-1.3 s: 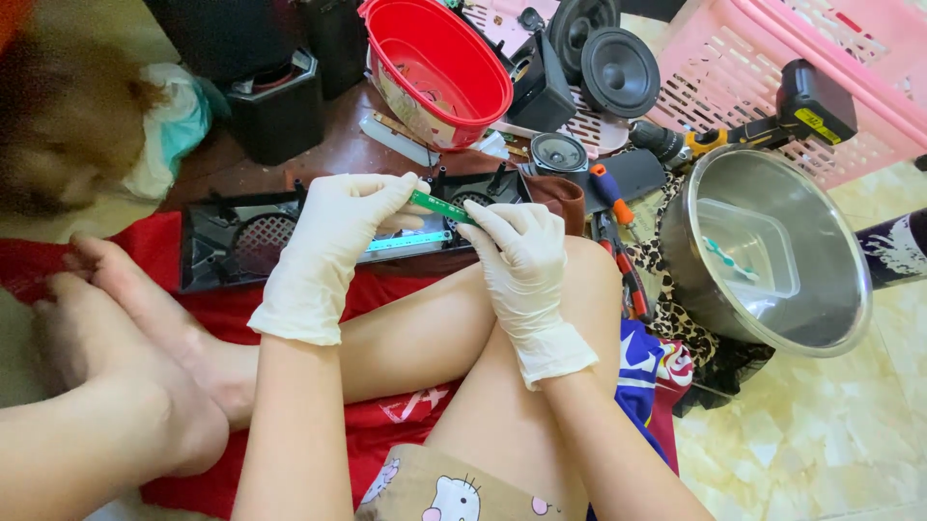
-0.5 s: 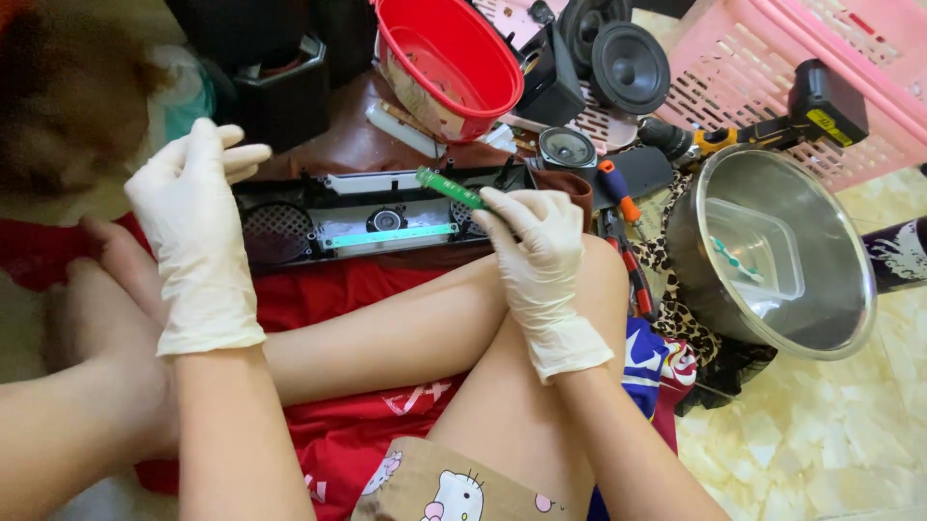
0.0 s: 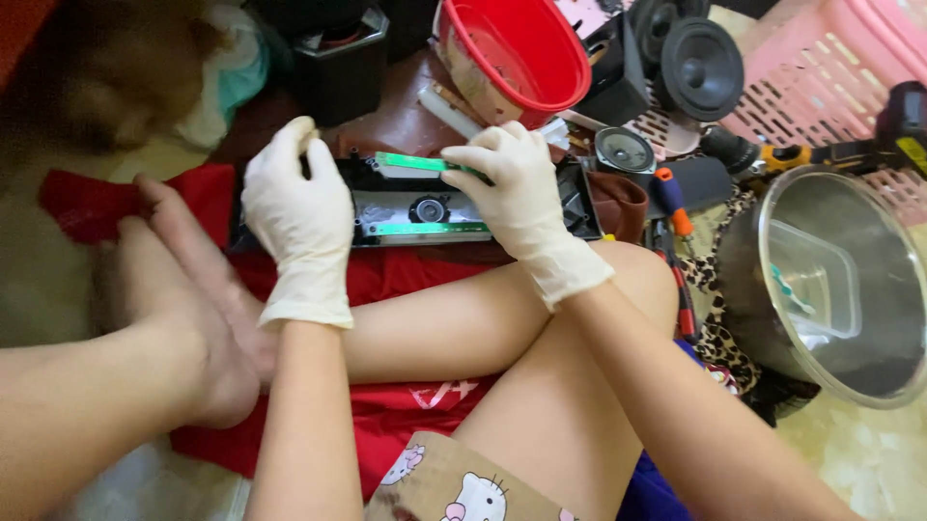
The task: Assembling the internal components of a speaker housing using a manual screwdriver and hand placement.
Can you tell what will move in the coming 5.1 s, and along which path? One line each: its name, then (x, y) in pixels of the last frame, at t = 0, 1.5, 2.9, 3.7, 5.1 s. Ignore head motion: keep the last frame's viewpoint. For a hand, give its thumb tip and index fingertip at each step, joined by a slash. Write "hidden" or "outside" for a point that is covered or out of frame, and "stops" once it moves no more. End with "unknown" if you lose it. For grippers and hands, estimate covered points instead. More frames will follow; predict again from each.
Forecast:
green circuit board strip: (432, 165) (412, 160) (436, 162) (432, 155) (429, 165)
left hand: (316, 147)/(311, 126) (351, 171)/(333, 143) (394, 156)/(391, 149) (383, 161)/(384, 151) (398, 177)/(395, 135)
right hand: (440, 171)/(443, 155) (425, 178)/(419, 155) (483, 186)/(480, 148) (473, 173)/(480, 147) (474, 183)/(478, 160)

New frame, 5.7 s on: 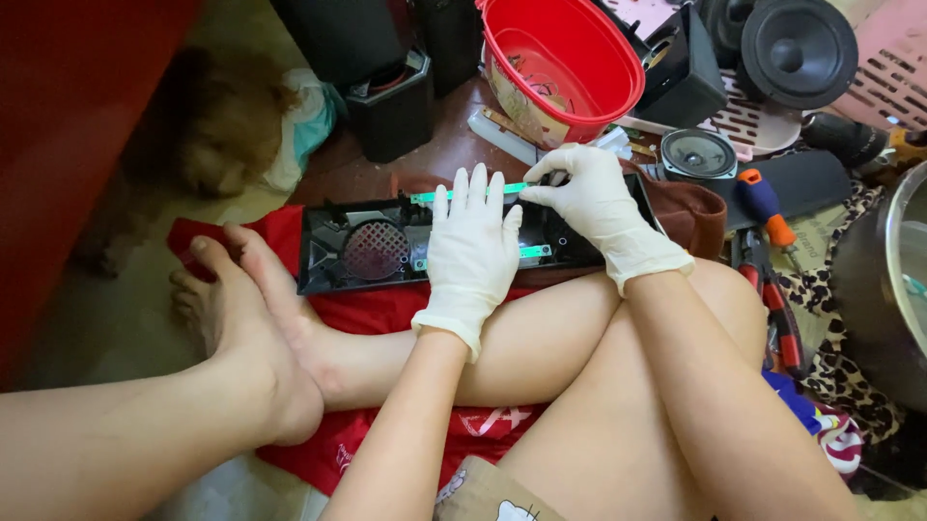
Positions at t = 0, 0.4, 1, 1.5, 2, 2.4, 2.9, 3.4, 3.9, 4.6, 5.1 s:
green circuit board strip: (471, 192) (476, 195) (474, 195) (474, 195) (472, 196) (473, 203) (454, 207) stops
left hand: (519, 207)/(498, 174) (512, 211)/(501, 175) (509, 216)/(501, 175) (510, 218)/(502, 173) (510, 219)/(499, 175) (518, 217)/(506, 174) (522, 217)/(508, 171) (524, 216)/(507, 171) (527, 222)/(501, 173) stops
right hand: (530, 203)/(530, 180) (527, 204)/(528, 179) (522, 212)/(524, 190) (519, 202)/(527, 188) (528, 191)/(530, 187) (540, 193)/(531, 176) (529, 207)/(528, 176) (532, 204)/(528, 174) (533, 206)/(527, 176) (530, 186)/(529, 158) (592, 82)/(567, 151)

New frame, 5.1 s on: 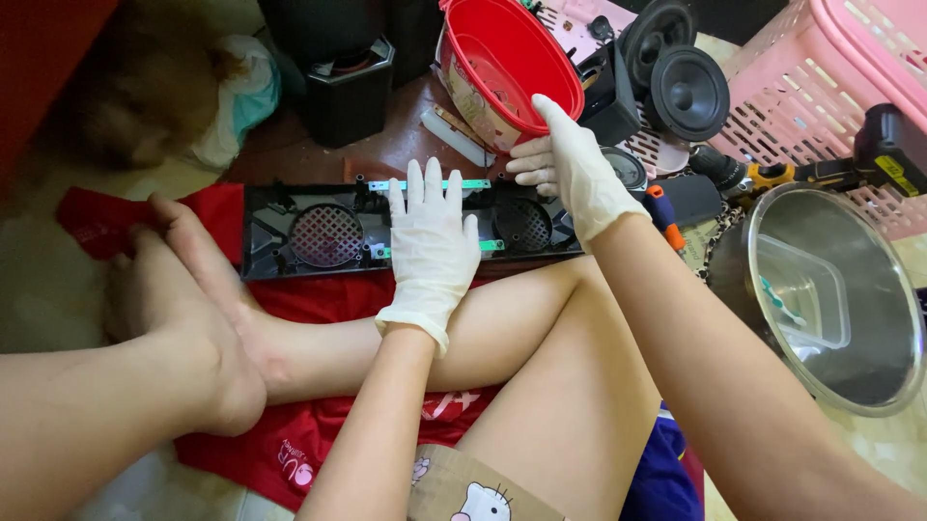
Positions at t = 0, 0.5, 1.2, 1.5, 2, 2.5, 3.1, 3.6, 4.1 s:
green circuit board strip: (427, 184) (427, 186) (458, 195) (458, 195) hidden hidden hidden hidden hidden
red oval plastic container: (510, 69) (510, 72) (508, 83) (487, 118) (444, 150) (428, 198) (421, 293) (426, 308) (442, 304)
left hand: (471, 221)/(451, 171) (467, 209)/(455, 167) (433, 153)/(423, 114) (365, 104)/(396, 103) (340, 101)/(354, 126) (347, 97)/(331, 138) (391, 165)/(407, 180) (418, 174)/(425, 206) (430, 168)/(440, 195)
right hand: (544, 94)/(512, 155) (536, 116)/(506, 145) (579, 131)/(548, 168) (575, 165)/(555, 205) (542, 215)/(530, 258) (552, 287)/(531, 280) (529, 251)/(523, 268) (407, 323)/(372, 297) (434, 338)/(420, 322)

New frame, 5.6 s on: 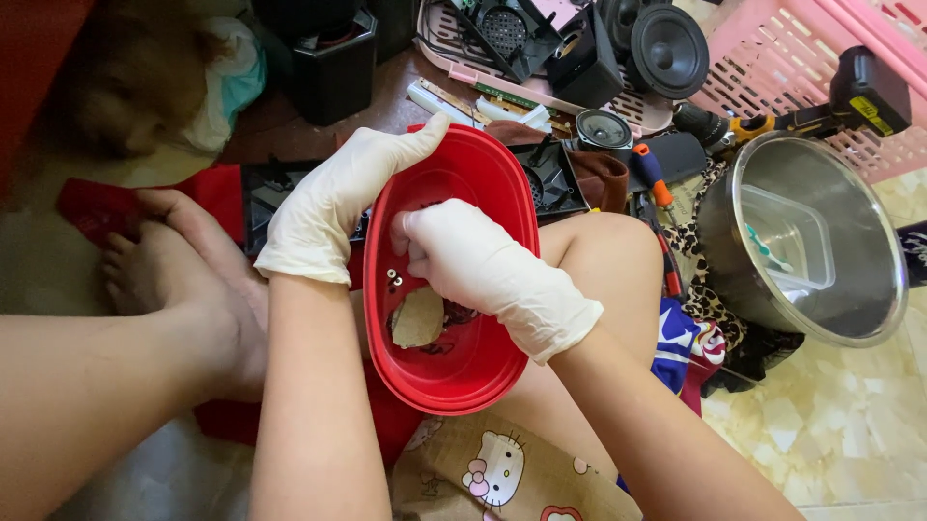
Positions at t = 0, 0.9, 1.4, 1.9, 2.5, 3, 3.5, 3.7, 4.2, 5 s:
red oval plastic container: (450, 269) (452, 272) (452, 269) (458, 271) (456, 269) (456, 269) (456, 271) (455, 272) (475, 182) (484, 52)
few small dark screws: hidden hidden hidden hidden (438, 203) (455, 204) (454, 204) (476, 210) (616, 208) (607, 200)
left hand: (457, 116)/(440, 165) (469, 121)/(440, 158) (461, 115)/(440, 156) (467, 136)/(440, 169) (473, 132)/(437, 158) (478, 132)/(439, 156) (485, 134)/(440, 156) (481, 139)/(431, 158) (425, 42)/(406, 105) (411, 28)/(422, 50)
right hand: (414, 272)/(406, 261) (410, 280)/(446, 273) (420, 280)/(437, 263) (417, 231)/(423, 221) (445, 198)/(433, 186) (487, 160)/(446, 178) (484, 165)/(446, 176) (493, 158)/(464, 165) (623, 179)/(610, 176) (624, 187)/(599, 173)

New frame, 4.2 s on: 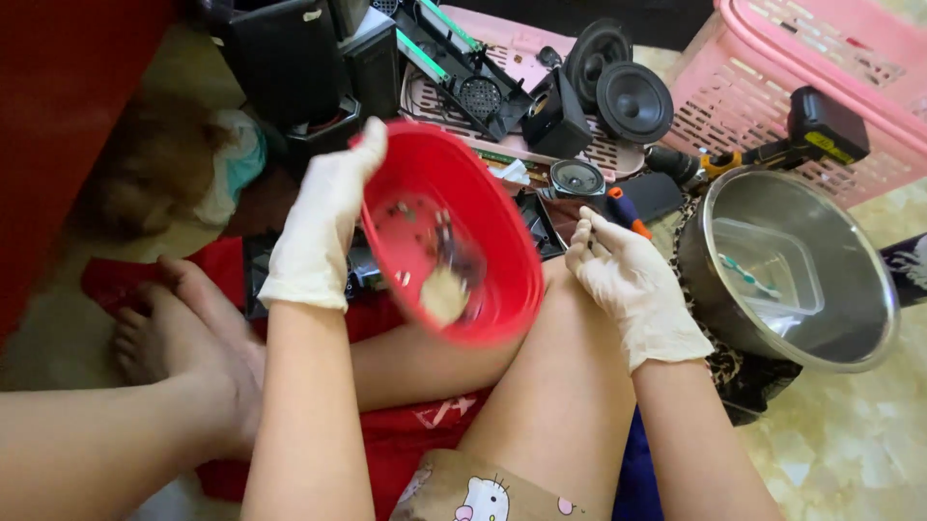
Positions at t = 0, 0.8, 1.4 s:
red oval plastic container: (449, 232) (455, 107) (447, 126)
left hand: (388, 116)/(381, 166) (385, 94)/(398, 110) (392, 116)/(392, 116)

